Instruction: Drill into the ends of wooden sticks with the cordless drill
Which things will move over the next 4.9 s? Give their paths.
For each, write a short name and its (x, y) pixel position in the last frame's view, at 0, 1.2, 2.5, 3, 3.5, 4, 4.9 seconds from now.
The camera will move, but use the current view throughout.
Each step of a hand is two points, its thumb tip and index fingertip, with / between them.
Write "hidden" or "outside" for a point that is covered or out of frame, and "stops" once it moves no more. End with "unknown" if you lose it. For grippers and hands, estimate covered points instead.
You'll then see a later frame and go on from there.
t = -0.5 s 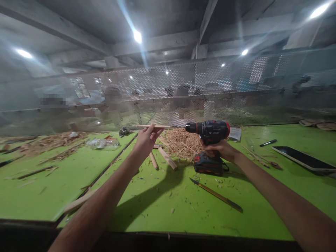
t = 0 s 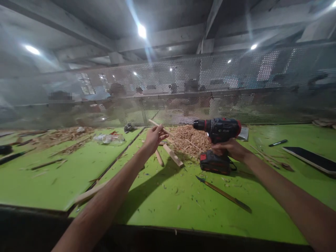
thin pale wooden stick: (160, 127) (162, 127) (165, 127) (166, 127) hidden hidden (151, 134)

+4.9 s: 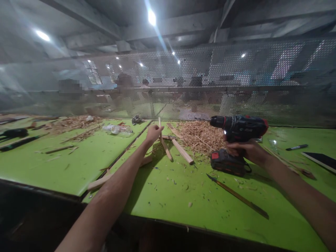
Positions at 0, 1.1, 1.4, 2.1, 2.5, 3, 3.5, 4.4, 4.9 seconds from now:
thin pale wooden stick: (160, 129) (159, 135) (159, 136) (162, 127) (169, 129) (160, 135) stops
left hand: (163, 127)/(158, 130) (162, 129)/(162, 127) (160, 130)/(161, 128) (163, 130)/(164, 129) (171, 127)/(168, 126) (160, 134)/(159, 126) (157, 133)/(158, 132) stops
right hand: (223, 145)/(225, 142) (223, 145)/(225, 143) (223, 145)/(226, 143) (223, 145)/(225, 143) (224, 145)/(225, 142) (229, 150)/(222, 139) unknown

